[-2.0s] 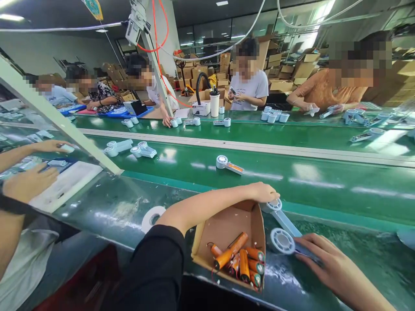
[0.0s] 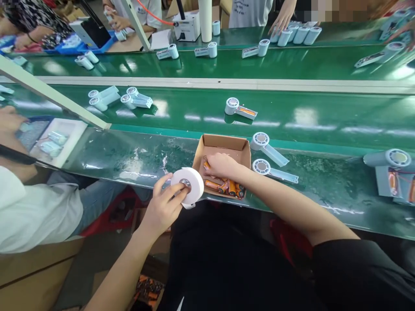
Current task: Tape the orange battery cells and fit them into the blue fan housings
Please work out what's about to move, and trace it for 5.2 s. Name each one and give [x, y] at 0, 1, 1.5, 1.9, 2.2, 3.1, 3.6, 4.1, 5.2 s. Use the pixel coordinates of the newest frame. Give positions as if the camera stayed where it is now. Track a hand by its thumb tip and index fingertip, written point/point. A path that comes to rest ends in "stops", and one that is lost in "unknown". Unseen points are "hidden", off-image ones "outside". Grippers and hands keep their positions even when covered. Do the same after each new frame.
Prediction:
white tape roll: [187, 186] [197, 193] [208, 196] [156, 173] [150, 170] [150, 170] [150, 170] [150, 170] [176, 176]
blue fan housing: [268, 148] [268, 148] [268, 148] [268, 148] [272, 150] [228, 121] [227, 119] [229, 118] [228, 112]
orange battery cell: [209, 163] [197, 183] [219, 174] [370, 181] [352, 180] [235, 108] [229, 118] [231, 118] [239, 117]
orange battery cell: hidden hidden hidden hidden hidden hidden hidden [226, 175] [226, 184]
left hand: [175, 197]/[189, 191] [187, 196]/[195, 198] [208, 212]/[214, 206] [159, 176]/[163, 169] [261, 150]/[262, 151] [223, 122]/[224, 123] [234, 118]/[231, 116] [177, 151]/[180, 147] unknown
right hand: [204, 169]/[209, 168] [209, 192]/[208, 182] [235, 168]/[236, 163] [365, 181]/[390, 172] [331, 186]/[353, 183] [235, 117]/[232, 110] [230, 126]/[228, 123] [232, 123]/[232, 124] [219, 174]/[215, 175]

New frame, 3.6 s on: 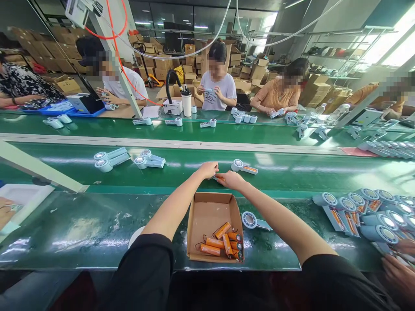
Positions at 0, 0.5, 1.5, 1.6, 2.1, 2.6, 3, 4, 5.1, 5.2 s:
white tape roll: [137, 237] [137, 237] [179, 247] [185, 248] [194, 239] [196, 228] [210, 232] [184, 237] stops
blue fan housing: [216, 176] [218, 176] [276, 194] stops
blue fan housing: [255, 222] [255, 222] [255, 222] [255, 222] [255, 222] [255, 222] [255, 222] [269, 221] [224, 182] [223, 180]
orange battery cell: [219, 177] [230, 181] [284, 198] stops
orange battery cell: hidden [222, 232] [224, 245] [214, 248] [221, 237] [217, 218] [237, 217] [317, 238] [232, 181] [233, 182]
left hand: [220, 173]/[217, 170] [172, 211]/[174, 206] unknown
right hand: [217, 180]/[215, 177] [219, 178]/[218, 177] [216, 233]/[212, 234] [211, 228]/[207, 229] [213, 221]/[210, 220] [214, 224]/[215, 203] [227, 217]/[224, 207] [310, 240]/[318, 228] [226, 182]/[223, 175] unknown

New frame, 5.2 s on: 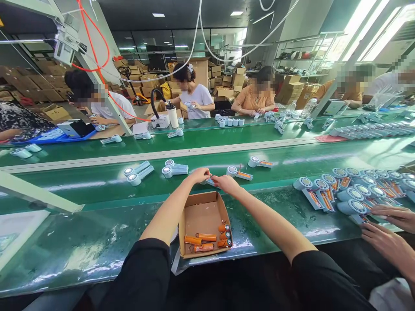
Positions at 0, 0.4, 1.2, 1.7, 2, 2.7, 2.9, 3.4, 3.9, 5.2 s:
white tape roll: [174, 233] [165, 235] [149, 239] [147, 233] [160, 229] [183, 235] [184, 235] [189, 229] [194, 218] [142, 236]
blue fan housing: [210, 181] [212, 181] [262, 175] stops
orange battery cell: [220, 180] [233, 178] [269, 175] stops
orange battery cell: hidden hidden hidden hidden [202, 238] [195, 229] [197, 228] [205, 224] [211, 207] [228, 230]
left hand: [213, 177]/[211, 176] [214, 175]/[213, 173] [152, 253]/[155, 244] [155, 247]/[154, 236] [164, 243]/[165, 232] [177, 250]/[191, 237] [176, 250]/[191, 237] [179, 243]/[196, 234] [196, 228]/[202, 221] [223, 230]/[225, 231]

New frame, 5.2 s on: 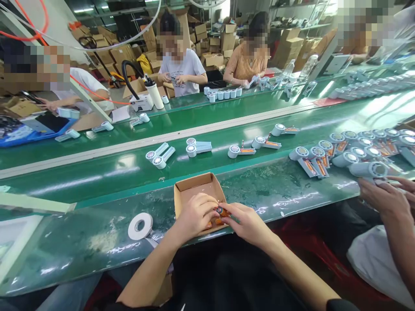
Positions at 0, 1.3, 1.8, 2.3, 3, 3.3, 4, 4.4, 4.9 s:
white tape roll: [140, 226] [140, 226] [140, 226] [140, 226] [140, 226] [142, 226] [135, 224] [166, 223] [173, 218]
blue fan housing: [197, 149] [214, 163] [219, 164] [219, 160] [223, 155] [227, 152] [253, 144] stops
orange battery cell: [221, 213] [239, 181] [224, 159] hidden hidden hidden [261, 145] stops
orange battery cell: hidden [193, 216] [193, 216] [193, 216] [193, 216] [193, 216] [193, 216] [192, 215] [204, 208]
left hand: [218, 211]/[221, 211] [210, 164]/[211, 165] [217, 165]/[217, 165] [222, 156]/[220, 153] [203, 157]/[202, 158] [150, 229]/[148, 222] [152, 242]/[151, 219] [173, 231]/[173, 224] [179, 229]/[178, 221]
right hand: [224, 217]/[214, 206] [243, 181]/[251, 178] [224, 162]/[221, 154] [224, 164]/[220, 157] [224, 161]/[223, 160] [219, 161]/[215, 156] [187, 283]/[198, 281] [191, 215]/[181, 211] [202, 207]/[201, 202]

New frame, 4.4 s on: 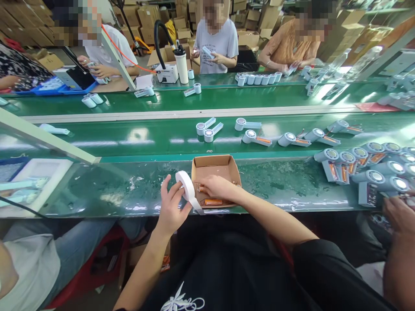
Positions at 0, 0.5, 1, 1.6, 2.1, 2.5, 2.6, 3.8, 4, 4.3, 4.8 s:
white tape roll: [185, 187] [191, 185] [197, 190] [203, 195] [199, 191] [205, 184] [203, 183] [151, 184] stops
blue fan housing: [246, 124] [246, 124] [246, 124] [246, 124] [246, 124] [246, 124] [246, 124] [246, 124] [246, 124] [307, 105] [273, 130]
orange battery cell: [204, 189] [215, 186] [223, 171] [222, 177] [214, 181] [222, 178] [222, 172] [272, 172] [278, 175] [290, 177] [282, 169]
left hand: [188, 197]/[189, 190] [193, 197]/[193, 189] [196, 204]/[200, 193] [202, 206]/[209, 198] [200, 200]/[205, 193] [204, 195]/[212, 188] [208, 192]/[213, 182] [223, 152]/[227, 146] [254, 134]/[256, 128] [272, 126]/[275, 122] [232, 142]/[243, 142]
right hand: [203, 188]/[194, 183] [214, 184]/[213, 180] [221, 177]/[219, 170] [223, 184]/[214, 179] [218, 199]/[210, 191] [218, 186]/[217, 172] [219, 177]/[221, 166] [272, 174]/[278, 183] [278, 176]/[284, 187] [290, 178]/[293, 190] [283, 169]/[287, 162]

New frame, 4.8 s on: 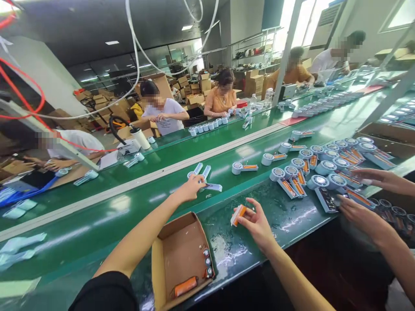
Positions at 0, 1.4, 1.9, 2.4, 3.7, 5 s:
white tape roll: [104, 301] [104, 301] [104, 301] [104, 301] [135, 290] [160, 302]
blue fan housing: [208, 186] [201, 193] [206, 192] [203, 189] [166, 207] [166, 207]
orange battery cell: [239, 215] hidden [205, 193] [206, 191] [162, 202] [162, 202]
orange battery cell: [185, 286] [185, 286] [185, 286] [185, 286] hidden [178, 272]
left hand: [196, 195]/[206, 190] [203, 192]/[201, 189] [206, 190]/[204, 187] [197, 187]/[196, 186] [142, 310]/[139, 300] outside/[169, 303]
right hand: [238, 218]/[244, 203] [202, 200]/[199, 195] [205, 198]/[204, 195] [203, 186]/[203, 183] outside [168, 296]/[173, 266]

